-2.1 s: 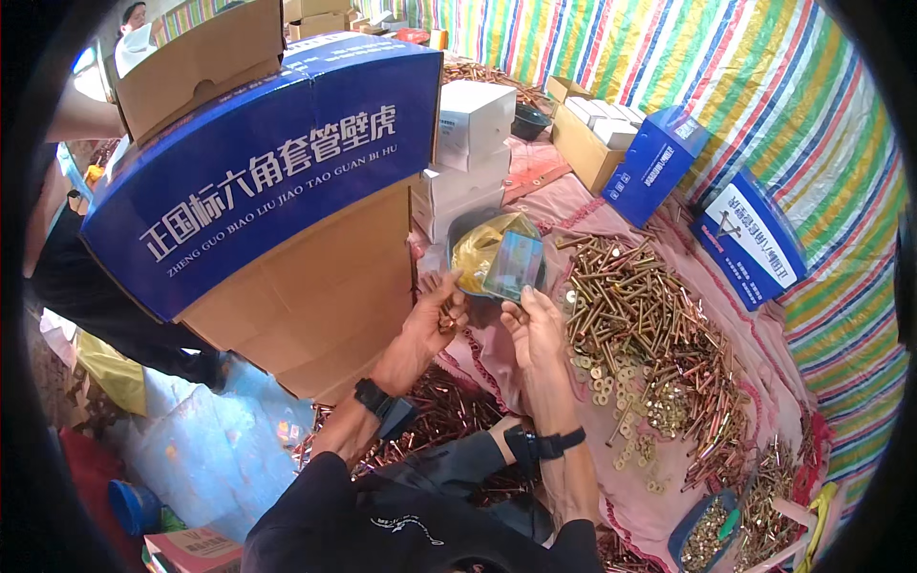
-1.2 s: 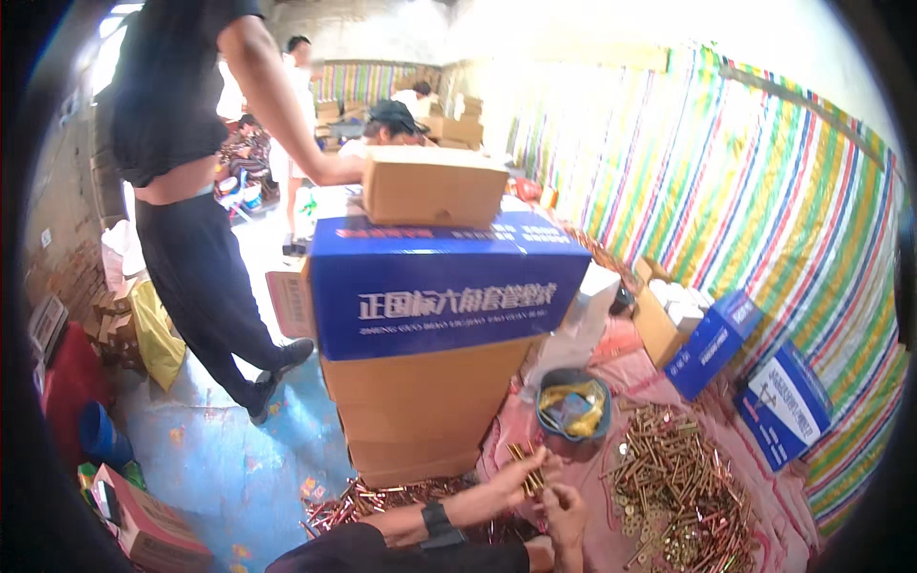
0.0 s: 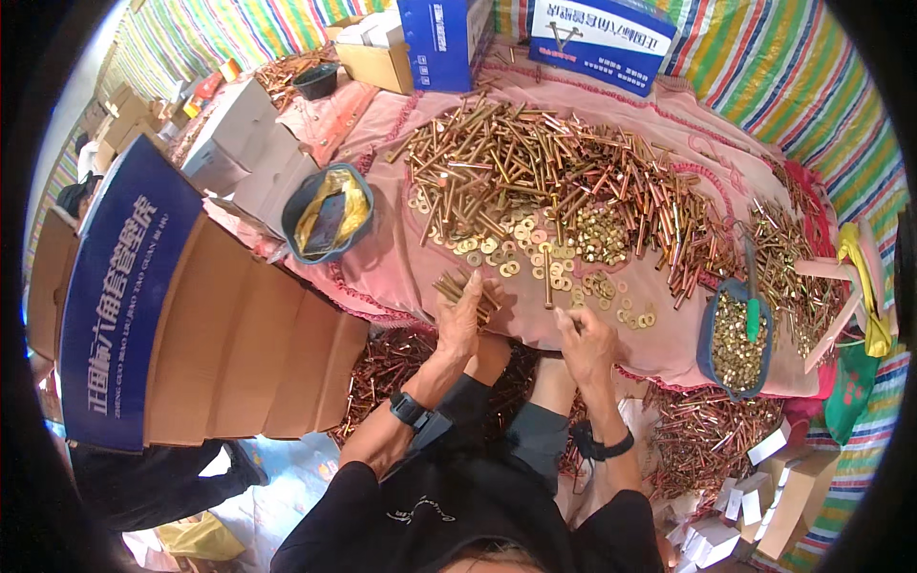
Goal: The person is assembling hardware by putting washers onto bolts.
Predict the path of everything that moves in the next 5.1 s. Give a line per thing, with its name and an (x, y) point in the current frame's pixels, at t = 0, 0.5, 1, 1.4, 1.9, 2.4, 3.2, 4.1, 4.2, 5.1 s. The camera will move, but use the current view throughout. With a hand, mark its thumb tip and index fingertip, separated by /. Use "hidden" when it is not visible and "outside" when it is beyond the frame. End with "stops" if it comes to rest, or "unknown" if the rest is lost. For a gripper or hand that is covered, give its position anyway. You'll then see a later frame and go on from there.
bunch of brass-coloured bolts: (467, 295) (483, 290) (492, 284) (497, 289) (515, 297) (525, 305) stops
single brass-coloured bolt: (547, 279) (510, 284) (513, 284) (519, 282) (534, 287) (542, 294) (544, 290) hidden hidden (547, 287)
flat brass washer: hidden hidden (543, 237) (540, 237) (541, 273) (550, 286) (548, 289) hidden hidden hidden
left hand: (476, 274)/(477, 277) (501, 273)/(506, 274) (516, 284)/(512, 279) (527, 296)/(523, 290) (534, 299)/(539, 287) (544, 301)/(547, 293) (542, 296)/(543, 279) (546, 293)/(545, 278) (541, 296)/(540, 280) (545, 294)/(544, 265)
right hand: (561, 314)/(566, 316) (516, 306)/(525, 307) (541, 252)/(544, 249) (543, 246)/(546, 243) (542, 268)/(543, 267) (550, 278)/(551, 277) (640, 252)/(654, 242) (548, 281)/(542, 257) (556, 280)/(552, 263) (623, 274)/(625, 270)

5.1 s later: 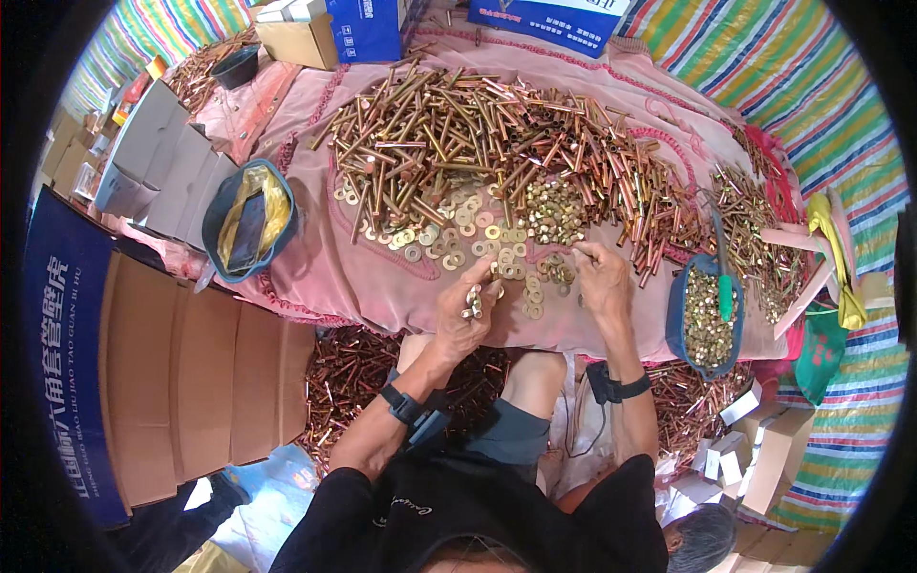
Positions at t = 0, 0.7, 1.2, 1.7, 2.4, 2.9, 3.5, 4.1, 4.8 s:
bunch of brass-coloured bolts: (474, 301) (476, 302) (479, 299) (480, 302) (479, 294) (475, 302) (460, 281) (467, 295) (469, 290)
single brass-coloured bolt: (496, 279) (497, 277) (502, 279) (498, 280) (517, 275) (519, 281) hidden hidden hidden
left hand: (494, 285)/(491, 254) (497, 287)/(495, 261) (497, 287)/(498, 260) (495, 290)/(501, 264) (498, 283)/(504, 271) (495, 292)/(501, 278) (492, 279)/(479, 253) (495, 291)/(491, 286) (497, 287)/(491, 272)
right hand: (580, 253)/(581, 248) (582, 242)/(587, 236) (521, 267)/(510, 260) (509, 274)/(505, 254) (496, 275)/(517, 265) (489, 284)/(512, 269) (506, 302)/(508, 305) (521, 190)/(505, 181) (535, 168)/(536, 177)

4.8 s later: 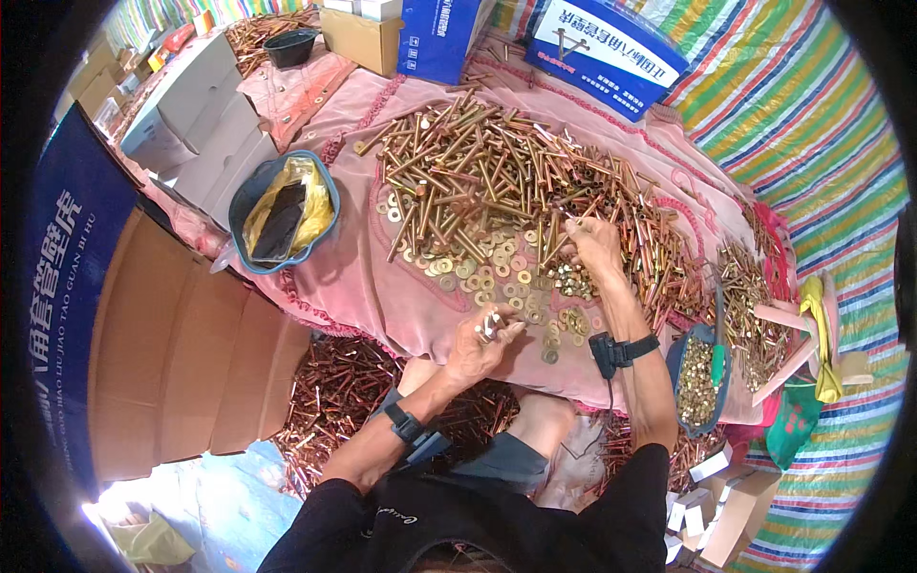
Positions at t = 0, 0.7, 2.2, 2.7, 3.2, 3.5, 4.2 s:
flat brass washer: hidden hidden hidden hidden (561, 315) (567, 318) (537, 320)
right hand: (568, 222)/(566, 230) (549, 243)/(540, 230) (529, 311)/(522, 305) (588, 338)/(589, 336) (571, 317)/(573, 312) (572, 327)/(576, 323) (551, 318)/(549, 310)

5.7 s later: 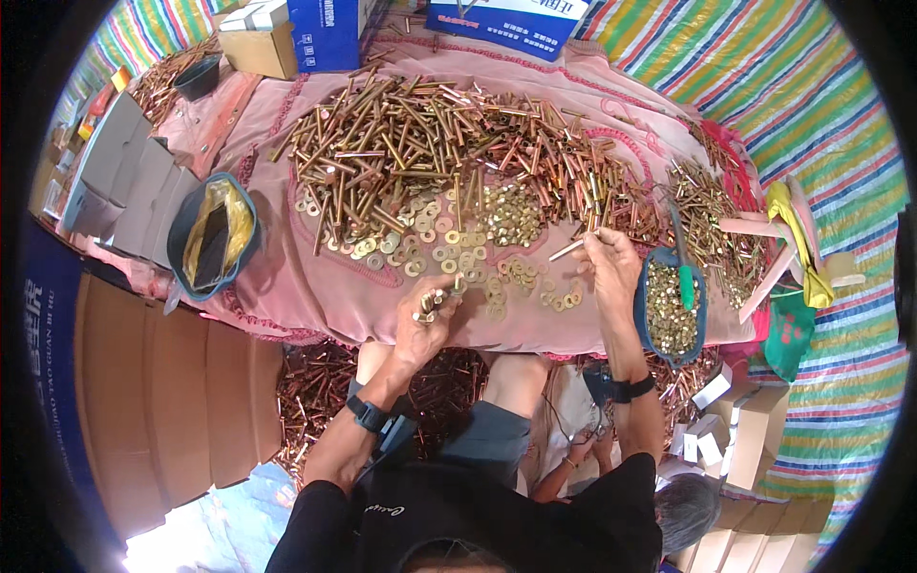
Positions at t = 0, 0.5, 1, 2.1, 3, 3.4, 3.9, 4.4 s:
copper-coloured sleeve tube: (569, 249) (492, 257) (461, 276) hidden hidden hidden hidden hidden
left hand: (449, 298)/(454, 279) (447, 299)/(457, 282) (460, 297)/(459, 275) (456, 296)/(452, 266) (457, 293)/(436, 265) (454, 292)/(445, 268) (456, 292)/(447, 271) (461, 296)/(452, 279)
right hand: (585, 238)/(590, 231) (514, 242)/(522, 221) (466, 278)/(466, 263) (565, 328)/(596, 294) (496, 322)/(493, 298) (521, 282)/(523, 272) (542, 284)/(545, 278) (541, 249)/(545, 243)

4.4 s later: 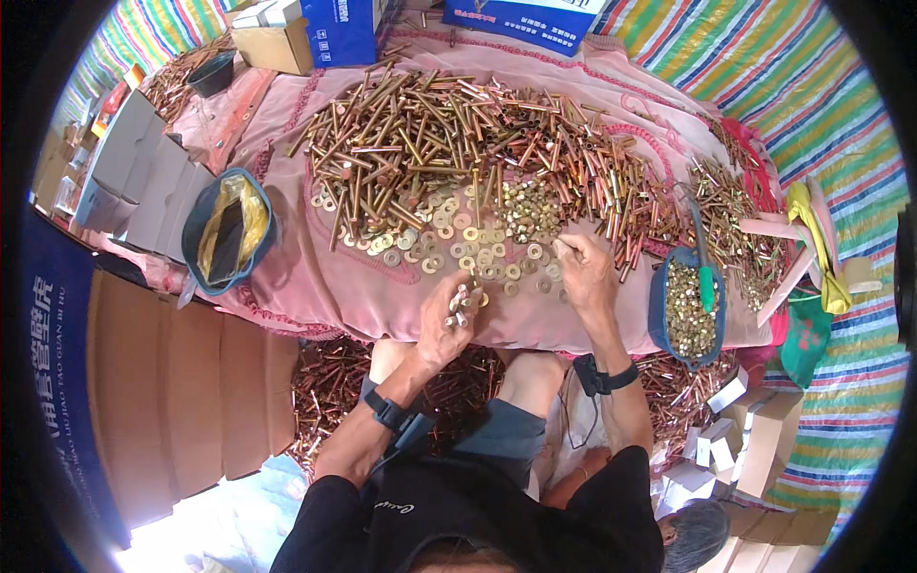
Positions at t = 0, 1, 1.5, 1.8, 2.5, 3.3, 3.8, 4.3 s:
small brass cone nut: hidden hidden hidden hidden (517, 236) (511, 262) (486, 277) (496, 276)
left hand: (478, 293)/(470, 276) (478, 297)/(472, 275) (481, 293)/(475, 274) (479, 294)/(475, 272) (482, 293)/(476, 270) (481, 300)/(482, 272) (476, 306)/(488, 279) (474, 309)/(491, 286)
right hand: (560, 246)/(564, 240) (527, 238)/(531, 228) (517, 237)/(524, 225) (527, 236)/(531, 228) (520, 243)/(526, 231) (517, 263)/(503, 251) (490, 278)/(496, 261) (491, 287)/(500, 273)

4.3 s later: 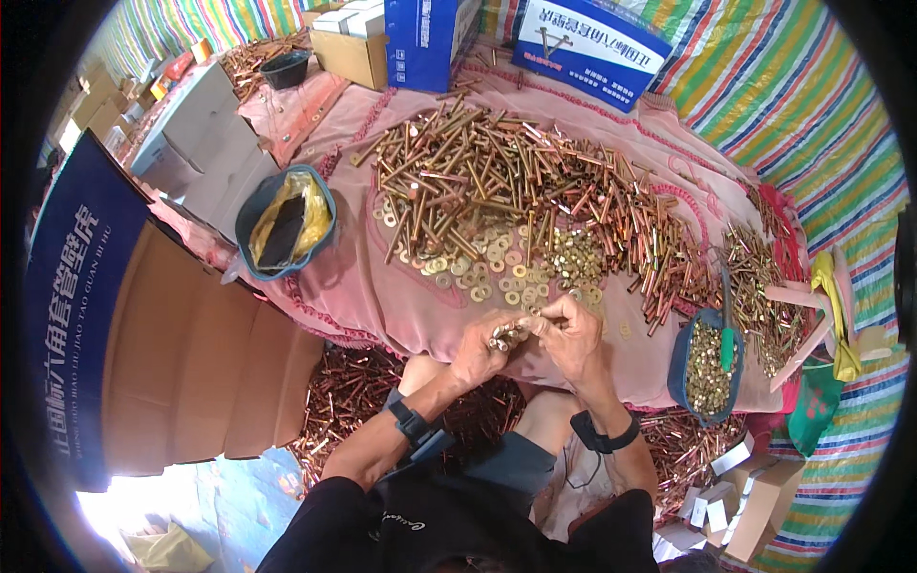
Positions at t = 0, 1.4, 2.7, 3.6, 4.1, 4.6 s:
bunch of brass-coloured bolts: (504, 337) (489, 324) (488, 335) (501, 337) stops
copper-coloured sleeve tube: hidden hidden hidden (610, 252) (605, 287) (586, 295)
left hand: (508, 341)/(528, 323) (514, 327)/(515, 309) (512, 332)/(513, 318) stops
right hand: (529, 323)/(538, 311) (534, 338)/(533, 336) (569, 299)/(566, 302) (607, 255)/(617, 251) (606, 308)/(614, 298) (594, 305)/(602, 301)

